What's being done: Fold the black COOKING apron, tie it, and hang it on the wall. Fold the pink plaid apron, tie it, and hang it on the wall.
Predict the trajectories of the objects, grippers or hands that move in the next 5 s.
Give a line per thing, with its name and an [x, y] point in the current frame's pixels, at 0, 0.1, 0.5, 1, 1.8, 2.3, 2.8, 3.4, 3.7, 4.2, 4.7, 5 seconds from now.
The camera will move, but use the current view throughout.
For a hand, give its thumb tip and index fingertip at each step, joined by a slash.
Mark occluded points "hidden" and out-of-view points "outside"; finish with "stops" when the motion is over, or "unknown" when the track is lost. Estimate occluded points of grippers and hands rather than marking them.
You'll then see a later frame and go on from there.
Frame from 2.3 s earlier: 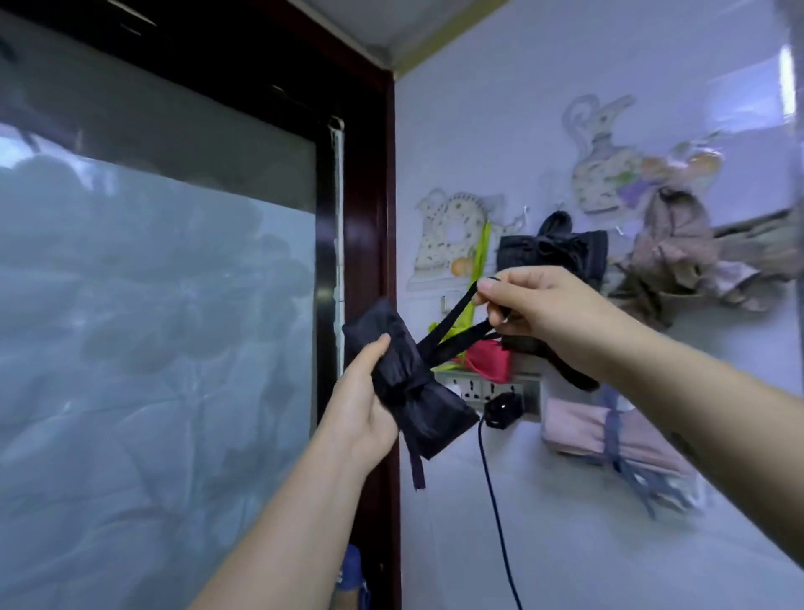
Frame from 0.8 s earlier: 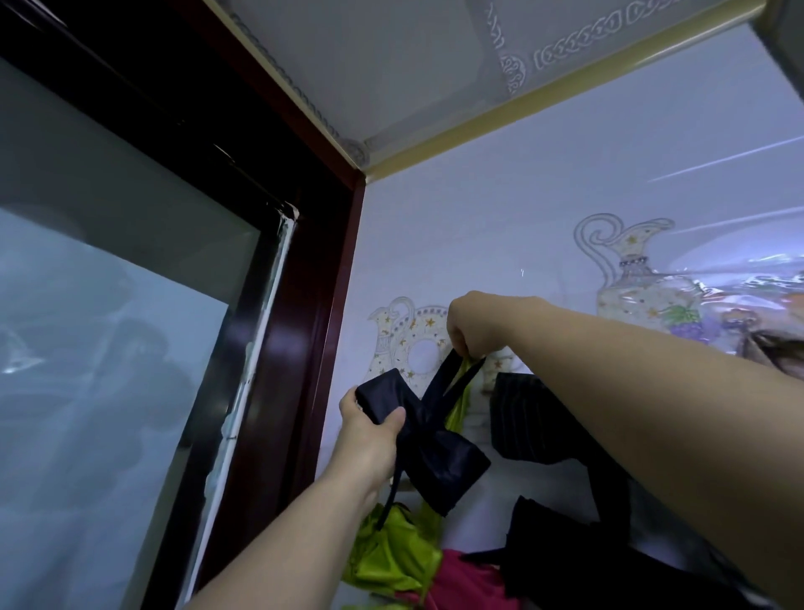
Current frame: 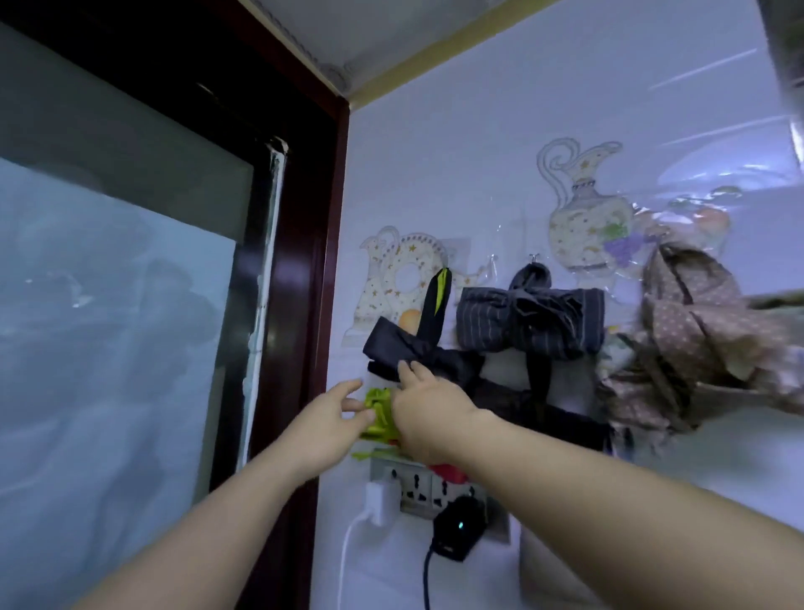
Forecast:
left hand: [375, 410]/[363, 377] [357, 438]/[357, 414] outside unknown
right hand: [405, 419]/[396, 376] [383, 442]/[383, 420] outside unknown

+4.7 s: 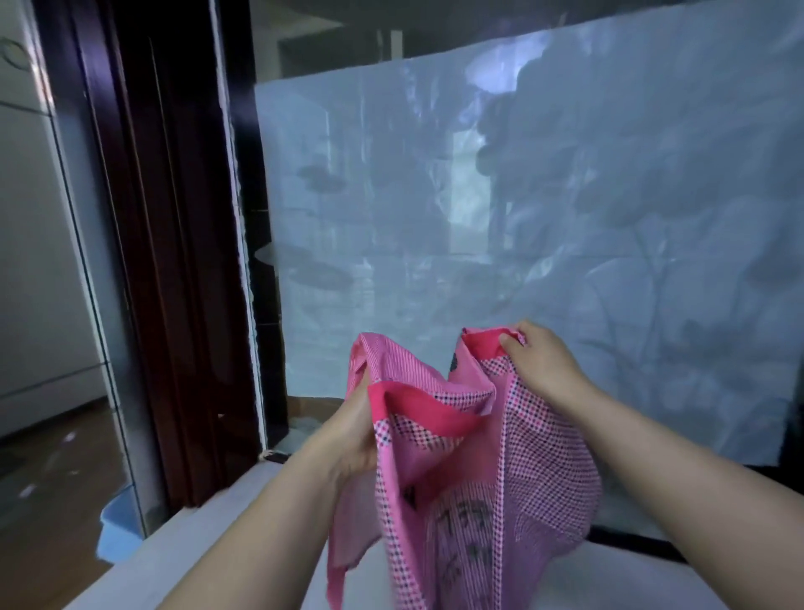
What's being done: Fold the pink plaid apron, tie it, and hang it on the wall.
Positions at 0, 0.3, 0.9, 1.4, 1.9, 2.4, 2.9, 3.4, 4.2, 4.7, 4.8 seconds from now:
pink plaid apron: [459, 465] [464, 479] [505, 484] [514, 481] [526, 487] [488, 459] [412, 439] [419, 431] [479, 447] [462, 449] [451, 449]
left hand: [408, 361]/[436, 414] [333, 375]/[352, 379] [322, 348]/[326, 358] [341, 391]/[336, 402] [360, 415]/[348, 426] [285, 357]/[288, 365] [208, 323]/[205, 314] [244, 325]/[249, 326] [304, 398]/[299, 392] [280, 402]/[276, 397] [269, 395]/[268, 390]
right hand: [505, 331]/[500, 340] [585, 356]/[582, 364] [613, 404]/[605, 402] [629, 365]/[624, 359] [624, 347]/[630, 360] [596, 358]/[598, 363] [521, 346]/[522, 358] [527, 326]/[527, 339] [572, 290]/[571, 295] [540, 326]/[558, 333] [533, 338]/[554, 339]

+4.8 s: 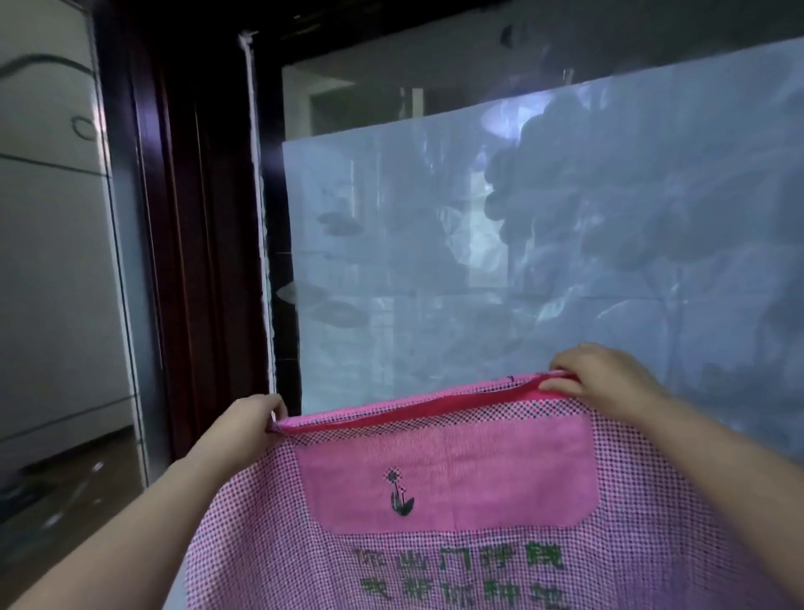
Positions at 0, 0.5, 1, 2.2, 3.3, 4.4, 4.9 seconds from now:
pink plaid apron: [452, 497] [437, 508] [424, 516] [396, 483] outside outside outside
left hand: [280, 434]/[278, 429] [243, 415]/[259, 419] [225, 407]/[235, 408] [238, 419]/[224, 435] outside outside outside
right hand: [536, 383]/[560, 384] [549, 403]/[581, 411] [563, 421]/[584, 407] [518, 376]/[523, 383] outside outside outside

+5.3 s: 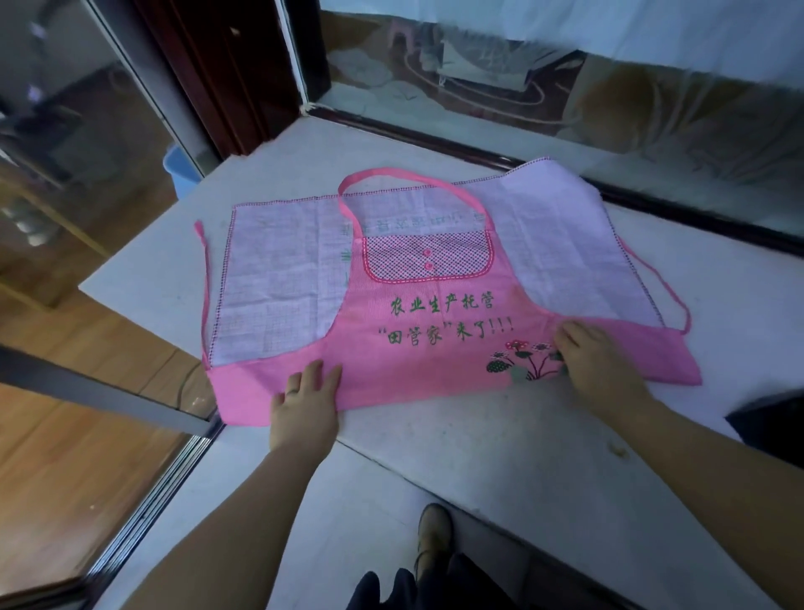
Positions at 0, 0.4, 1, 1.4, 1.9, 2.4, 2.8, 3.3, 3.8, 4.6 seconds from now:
pink plaid apron: [433, 299] [425, 300] [462, 384] [470, 382] [436, 352] [440, 347] [473, 351] [485, 346] [475, 325] [475, 326]
left hand: [322, 401]/[337, 357] [257, 392]/[290, 370] [287, 291]/[309, 290] [352, 283]/[364, 277] [359, 276]/[364, 255] [414, 297]/[397, 272] [445, 312]/[431, 275] [331, 299]/[324, 272] [419, 374]/[432, 342] [425, 378]/[442, 352]
right hand: [589, 376]/[570, 345] [592, 363]/[585, 364] [608, 343]/[604, 336] [596, 356]/[597, 348] [544, 306]/[554, 306] [625, 314]/[635, 311] [491, 333]/[494, 300] [485, 332]/[494, 291] [475, 313]/[482, 271] [514, 373]/[494, 357]

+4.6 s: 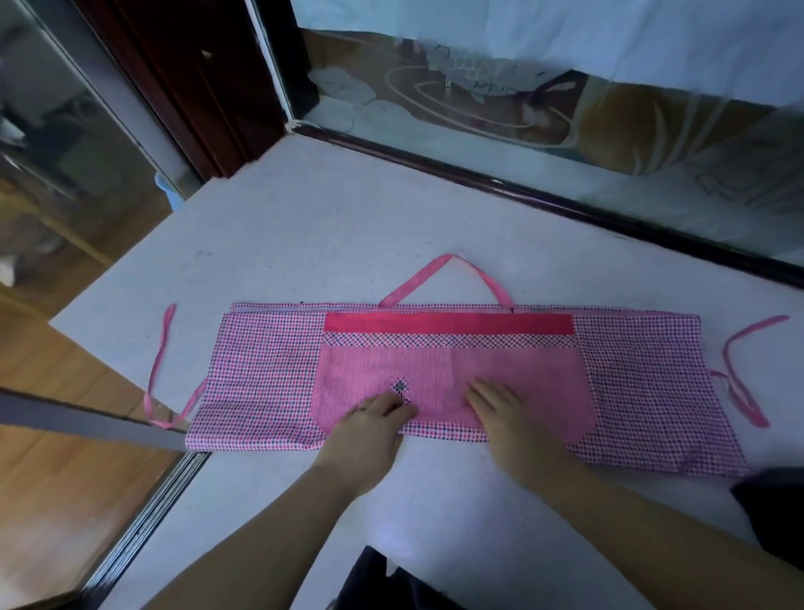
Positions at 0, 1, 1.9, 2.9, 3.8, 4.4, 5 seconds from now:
pink plaid apron: [452, 377] [450, 401] [453, 393] [457, 385] [451, 378] [474, 403] [465, 402]
left hand: [395, 436]/[415, 406] [273, 372]/[296, 356] [417, 404]/[412, 370] [438, 419]/[422, 359] [381, 407]/[396, 376] [296, 400]/[298, 415] [248, 390]/[259, 357]
right hand: [493, 432]/[474, 409] [524, 373]/[524, 380] [518, 361]/[526, 367] [473, 449]/[459, 425] [460, 387]/[450, 381] [489, 406]/[494, 411] [472, 393]/[490, 403]

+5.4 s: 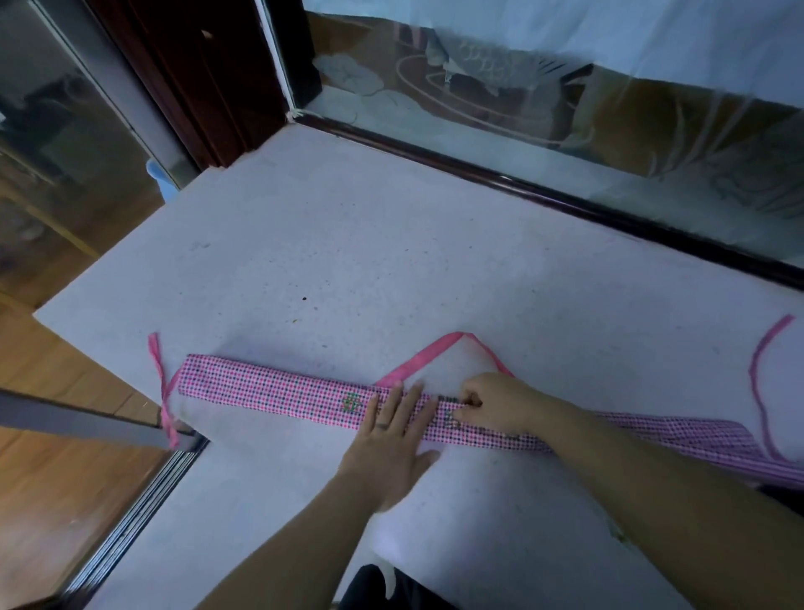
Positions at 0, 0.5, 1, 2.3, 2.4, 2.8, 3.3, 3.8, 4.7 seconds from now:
pink plaid apron: [446, 419] [460, 417] [460, 412] [491, 285] [510, 252] [565, 34] outside hidden outside
left hand: [441, 450]/[433, 393] [443, 440]/[427, 383] [446, 436]/[437, 382] [490, 256]/[509, 266] [491, 174]/[522, 184] outside unknown
right hand: [448, 410]/[463, 414] [552, 396]/[588, 423] [569, 384]/[600, 414] [496, 299]/[477, 250] [512, 236]/[483, 179] outside outside unknown

